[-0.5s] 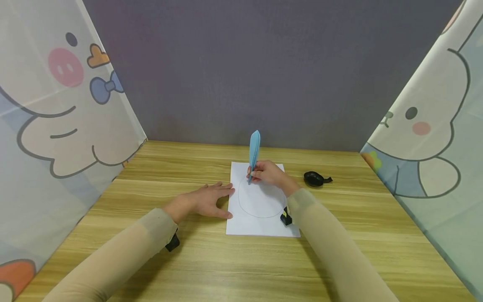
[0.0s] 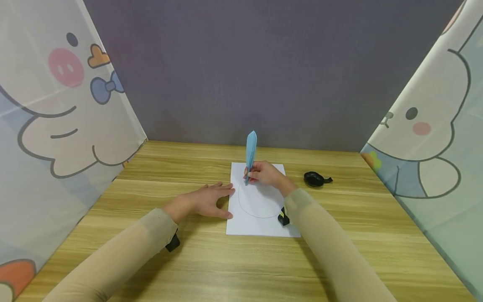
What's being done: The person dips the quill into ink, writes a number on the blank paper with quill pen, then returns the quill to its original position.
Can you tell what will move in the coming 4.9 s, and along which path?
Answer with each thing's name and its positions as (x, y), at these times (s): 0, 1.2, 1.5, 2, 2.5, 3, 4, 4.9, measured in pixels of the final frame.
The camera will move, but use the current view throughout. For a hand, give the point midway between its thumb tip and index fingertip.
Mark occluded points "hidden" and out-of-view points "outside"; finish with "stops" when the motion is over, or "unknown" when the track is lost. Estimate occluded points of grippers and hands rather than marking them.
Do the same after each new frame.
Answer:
light blue feather quill pen: (251, 155) (244, 157) (243, 157) (249, 155) (273, 153) (290, 157) (307, 158) (322, 160)
right hand: (246, 176) (239, 178) (239, 178) (243, 175) (266, 174) (283, 178) (301, 174) (319, 163)

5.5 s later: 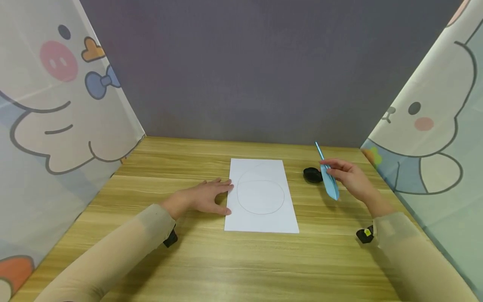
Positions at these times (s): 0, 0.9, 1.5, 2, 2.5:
light blue feather quill pen: (327, 176) (336, 191) (336, 196) stops
right hand: (326, 167) (338, 189) (337, 195) (337, 194) unknown

